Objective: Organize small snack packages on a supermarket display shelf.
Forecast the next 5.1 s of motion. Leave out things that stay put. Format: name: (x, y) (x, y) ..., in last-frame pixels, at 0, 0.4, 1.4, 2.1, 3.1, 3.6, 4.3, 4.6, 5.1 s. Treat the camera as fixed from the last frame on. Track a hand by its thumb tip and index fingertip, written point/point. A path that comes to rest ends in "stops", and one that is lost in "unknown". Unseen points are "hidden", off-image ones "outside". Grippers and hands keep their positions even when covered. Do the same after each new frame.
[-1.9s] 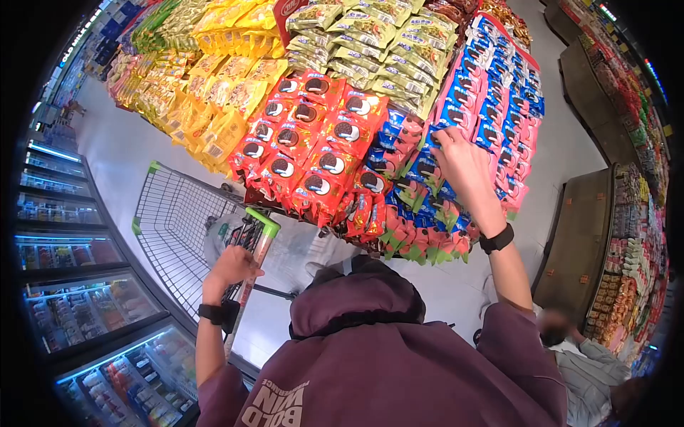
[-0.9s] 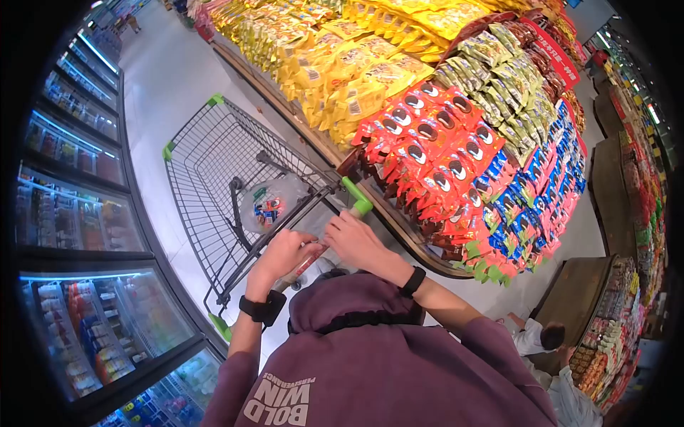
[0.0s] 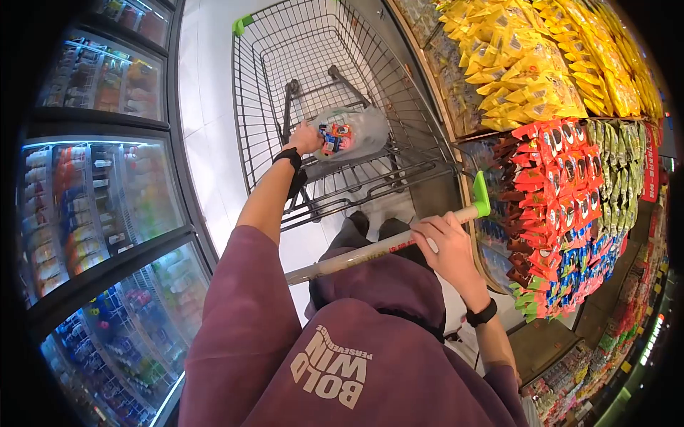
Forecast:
blue and white cookie packet: hidden hidden hidden (343, 142) (511, 213) (516, 213) (550, 232) (556, 252) (568, 250)
translucent plastic bag of snacks: (347, 135) (341, 138) (343, 139) (335, 141) stops
left hand: (321, 139)/(317, 133) (321, 144)/(313, 145) (314, 141)/(308, 135) (325, 133)/(319, 135) (501, 189)/(491, 197) (497, 214)/(488, 215) (544, 247)/(549, 207) (543, 257)/(557, 239) (557, 261)/(566, 237)
right hand: (417, 235)/(418, 227) (337, 143)/(341, 142) (319, 139)/(323, 134) (356, 148)/(345, 123) (533, 207)/(525, 208) (528, 229)/(527, 226) (551, 254)/(557, 239) (555, 267)/(570, 259) (567, 265)/(579, 250)

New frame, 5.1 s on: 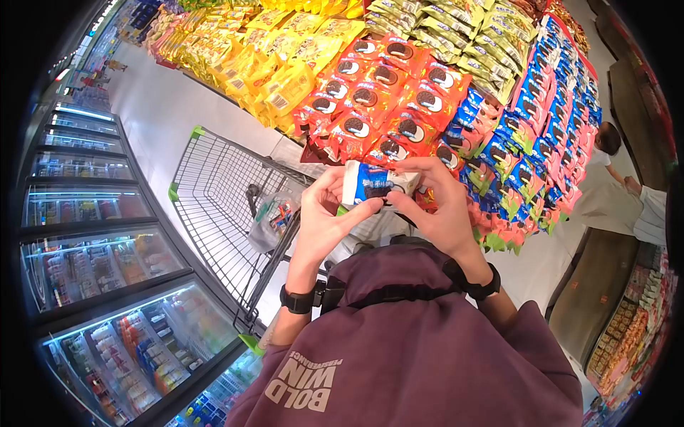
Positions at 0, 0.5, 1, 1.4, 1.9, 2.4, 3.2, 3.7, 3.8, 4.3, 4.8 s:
blue and white cookie packet: (376, 184) (357, 185) (411, 173) (429, 174) (425, 200) (407, 253) (377, 299) (362, 308) (361, 306) (355, 290) (347, 260)
left hand: (377, 204)/(365, 173) (364, 187)/(347, 163) (400, 200)/(392, 180) (416, 187)/(404, 173) (429, 224)/(411, 205) (375, 276)/(362, 259) (355, 302)/(354, 291) (334, 306)/(334, 303) (332, 304)/(332, 301) (358, 296)/(347, 274) (352, 258)/(343, 244)
right hand: (390, 199)/(399, 166) (384, 212)/(377, 185) (416, 200)/(420, 166) (455, 201)/(463, 178) (423, 260)/(445, 205) (426, 264)/(416, 242) (404, 289)/(393, 285) (393, 294)/(392, 293) (391, 291)/(390, 290) (382, 279)/(381, 270) (358, 278)/(349, 257)

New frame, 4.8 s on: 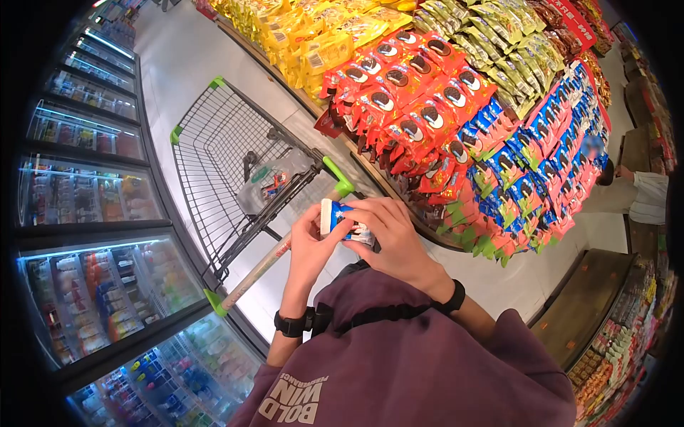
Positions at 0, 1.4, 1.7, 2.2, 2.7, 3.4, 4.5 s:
red cookie packet: hidden hidden hidden hidden hidden (263, 187) (280, 189)
translucent plastic bag of snacks: (273, 184) (263, 185) (267, 181) (271, 176) (270, 175) (267, 181) (259, 172)
left hand: (349, 221)/(342, 206) (248, 195)/(242, 192) (243, 191)/(239, 189) (241, 188)/(239, 187) (243, 185)/(243, 185) (254, 196)/(251, 189) (271, 184)/(277, 180)
right hand: (351, 243)/(349, 215) (269, 182)/(273, 180) (271, 187)/(273, 183) (282, 180)/(282, 179) (276, 178)/(281, 177) (256, 187)/(265, 184) (295, 186)/(304, 194)

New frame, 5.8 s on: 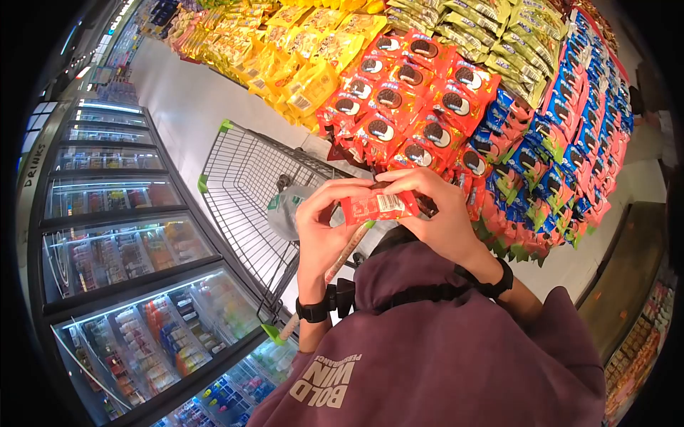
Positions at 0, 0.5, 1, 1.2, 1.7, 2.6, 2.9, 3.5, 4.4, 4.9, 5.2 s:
red cookie packet: (379, 205) (367, 180) (360, 169) (367, 171) (369, 174) (372, 177) (368, 175) (373, 174) (388, 177) (389, 86) (364, 24)
left hand: (376, 215)/(369, 191) (364, 194)/(358, 168) (342, 168)/(345, 154) (355, 174)/(353, 155) (373, 193)/(366, 160) (376, 192)/(370, 163) (373, 190)/(370, 166) (368, 188)/(368, 169) (381, 190)/(379, 160) (353, 148)/(354, 119) (367, 131)/(369, 107)
right hand: (392, 212)/(390, 190) (373, 198)/(385, 166) (365, 195)/(383, 155) (365, 195)/(375, 159) (373, 193)/(381, 164) (379, 194)/(383, 173) (375, 197)/(382, 167) (373, 197)/(388, 166) (389, 196)/(399, 167) (394, 100)/(402, 70) (367, 40)/(373, 15)

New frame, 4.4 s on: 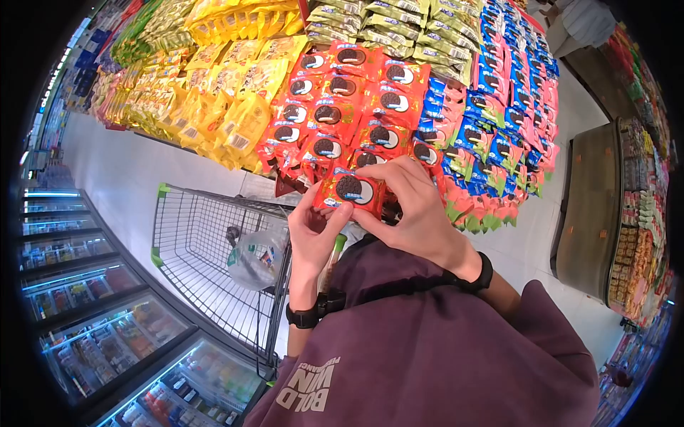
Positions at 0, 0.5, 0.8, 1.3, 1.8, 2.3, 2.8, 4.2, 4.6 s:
red cookie packet: (352, 191) (340, 97) (289, 47) (308, 54) (309, 59) (315, 53) stops
left hand: (348, 207)/(336, 178) (309, 172)/(301, 142) (317, 151)/(313, 127) (301, 100)/(296, 83) (299, 90)/(306, 64) (308, 87)/(316, 60) (325, 85)/(329, 58) (321, 90)/(320, 60) (329, 91)/(335, 60)
right hand: (360, 210)/(364, 177) (347, 109)/(348, 77) (293, 60)/(295, 34) (320, 66)/(314, 44) (317, 55)/(313, 47) (324, 40)/(310, 40) (304, 42)/(294, 46) (368, 73)/(366, 60) (360, 74)/(357, 56)

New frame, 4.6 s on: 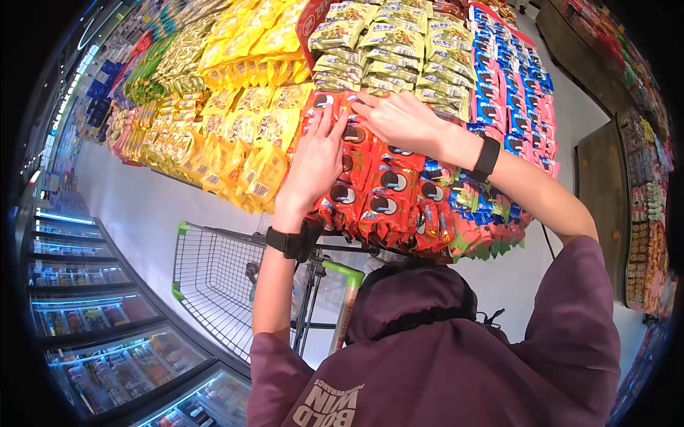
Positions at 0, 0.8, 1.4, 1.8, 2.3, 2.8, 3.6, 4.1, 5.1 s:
left hand: (340, 140)/(343, 110) (378, 157)/(382, 123) (400, 169)/(407, 138) (426, 157)/(415, 126) (422, 154)/(412, 125) (409, 155)/(409, 131) (416, 250)/(421, 236) (463, 292)/(465, 284) (292, 374)/(281, 364)
right hand: (366, 121)/(362, 104) (445, 173)/(438, 152) (434, 152)/(435, 140) (425, 135)/(429, 142) (426, 118)/(427, 128) (433, 132)/(424, 117) (463, 292)/(462, 287) (478, 396)/(475, 389) (303, 410)/(303, 406)

